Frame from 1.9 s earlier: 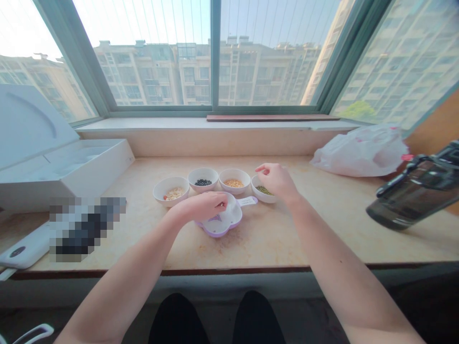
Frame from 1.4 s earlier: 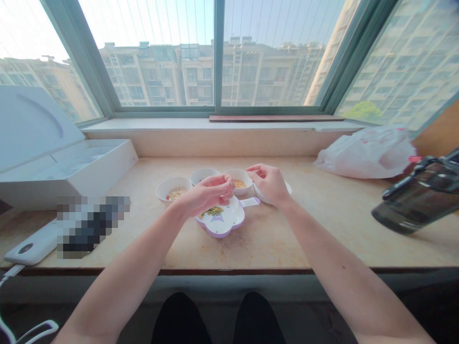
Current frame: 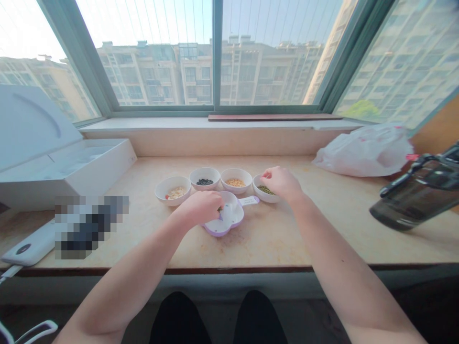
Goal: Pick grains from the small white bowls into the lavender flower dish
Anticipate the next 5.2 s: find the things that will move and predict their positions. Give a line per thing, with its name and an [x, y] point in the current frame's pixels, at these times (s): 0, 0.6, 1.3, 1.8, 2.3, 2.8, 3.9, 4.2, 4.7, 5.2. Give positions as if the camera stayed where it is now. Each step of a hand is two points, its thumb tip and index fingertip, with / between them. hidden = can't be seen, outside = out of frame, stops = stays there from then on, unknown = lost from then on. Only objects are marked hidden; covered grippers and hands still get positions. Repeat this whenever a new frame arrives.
left hand: [215, 214]/[216, 218] [216, 208]/[218, 214] [229, 194]/[222, 187] [234, 188]/[222, 185] [234, 187]/[226, 184] [220, 210]/[223, 217] [224, 193]/[231, 193] [229, 191]/[232, 193] [232, 191]/[232, 189] [225, 216]/[226, 217]
right hand: [264, 180]/[261, 181] [263, 185]/[261, 185] [258, 177]/[259, 179] [228, 191]/[228, 184] [230, 189]/[226, 189] [261, 175]/[258, 178] [247, 175]/[246, 178] [233, 191]/[233, 199] [232, 193]/[233, 196] [234, 187]/[236, 188]

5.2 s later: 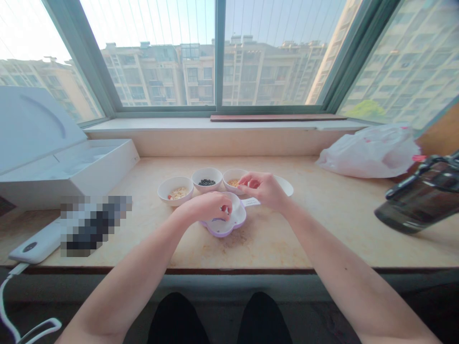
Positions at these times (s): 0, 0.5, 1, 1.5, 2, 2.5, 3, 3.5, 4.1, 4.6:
left hand: [227, 217]/[228, 218] [226, 212]/[225, 218] [229, 210]/[223, 216] [234, 189]/[227, 199] [240, 181]/[230, 193] [241, 181]/[234, 190] [230, 195]/[228, 203] [228, 209]/[225, 213] [234, 181]/[227, 193] [233, 176]/[226, 188]
right hand: [236, 188]/[238, 188] [240, 181]/[239, 183] [247, 176]/[243, 183] [269, 175]/[267, 175] [251, 174]/[250, 177] [232, 190]/[233, 188] [240, 180]/[237, 186] [245, 184]/[241, 190] [249, 171]/[252, 173] [265, 173]/[265, 176]

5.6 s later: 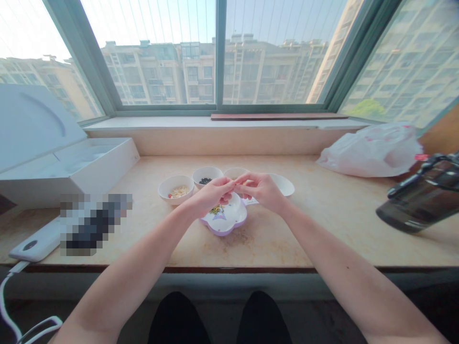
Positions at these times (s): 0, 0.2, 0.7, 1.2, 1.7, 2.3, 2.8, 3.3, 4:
left hand: [241, 183]/[232, 191] [236, 186]/[231, 194] [222, 213]/[221, 215] [230, 200]/[226, 206] [235, 177]/[227, 190] [241, 179]/[230, 190] [233, 188]/[230, 198] [222, 208]/[222, 213] [229, 185]/[226, 193]
right hand: [233, 189]/[234, 188] [233, 187]/[233, 188] [243, 184]/[240, 187] [253, 169]/[252, 176] [269, 178]/[265, 179] [232, 190]/[234, 187] [234, 183]/[233, 184] [237, 183]/[234, 186] [250, 169]/[246, 176]

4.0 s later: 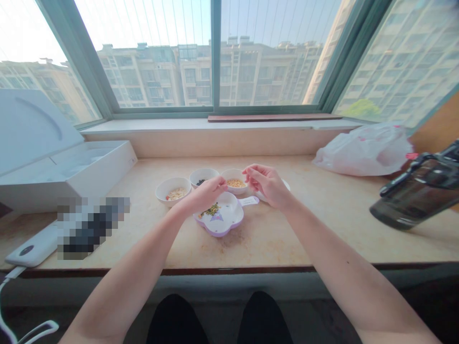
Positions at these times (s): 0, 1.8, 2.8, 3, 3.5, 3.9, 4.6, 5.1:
left hand: [226, 187]/[223, 194] [219, 199]/[215, 206] [215, 205]/[215, 212] [218, 200]/[220, 205] [232, 186]/[230, 184] [232, 184]/[229, 182] [229, 189]/[230, 191] [218, 210]/[219, 216]
right hand: [246, 170]/[242, 177] [240, 174]/[238, 184] [249, 172]/[246, 183] [248, 172]/[248, 180] [264, 175]/[263, 180] [248, 174]/[246, 177] [232, 185]/[231, 188] [252, 170]/[251, 176]

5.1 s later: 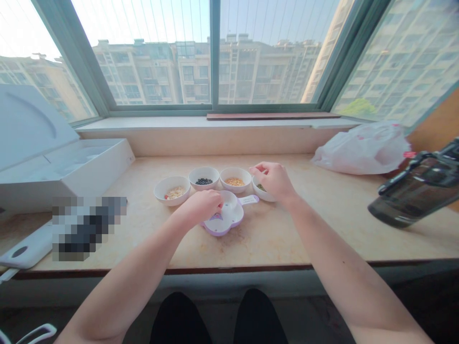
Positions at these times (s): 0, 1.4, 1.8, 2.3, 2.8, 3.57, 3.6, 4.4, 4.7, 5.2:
left hand: [218, 209]/[219, 215] [241, 186]/[231, 195] [235, 185]/[230, 194] [218, 205]/[220, 209] [216, 202]/[215, 209] [228, 180]/[222, 192] [229, 180]/[222, 191] [234, 187]/[233, 190] [220, 201]/[220, 206] [218, 204]/[217, 210]
right hand: [251, 169]/[251, 174] [228, 192]/[233, 188] [230, 190]/[235, 190] [232, 186]/[232, 190] [238, 178]/[237, 185] [254, 171]/[253, 173] [251, 172]/[250, 174] [232, 181]/[232, 183] [240, 173]/[240, 177] [246, 167]/[246, 178]

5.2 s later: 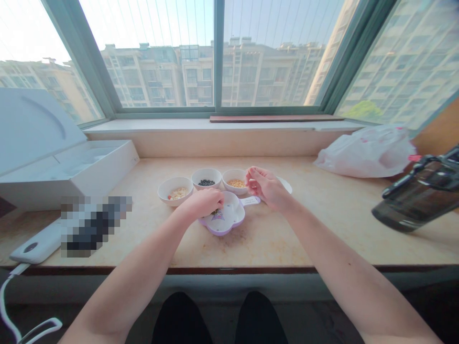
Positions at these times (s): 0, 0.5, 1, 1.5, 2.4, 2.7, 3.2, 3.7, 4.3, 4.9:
left hand: [220, 205]/[219, 211] [226, 191]/[227, 196] [237, 181]/[227, 190] [238, 184]/[232, 191] [222, 204]/[221, 209] [223, 204]/[225, 200] [222, 204]/[225, 199] [220, 199]/[224, 202] [237, 188]/[232, 185] [220, 198]/[219, 201]
right hand: [248, 169]/[248, 180] [255, 175]/[255, 180] [251, 173]/[250, 177] [234, 190]/[233, 183] [243, 179]/[242, 180] [265, 177]/[263, 178] [262, 179]/[262, 181] [258, 179]/[259, 180] [235, 189]/[232, 184] [235, 189]/[234, 190]

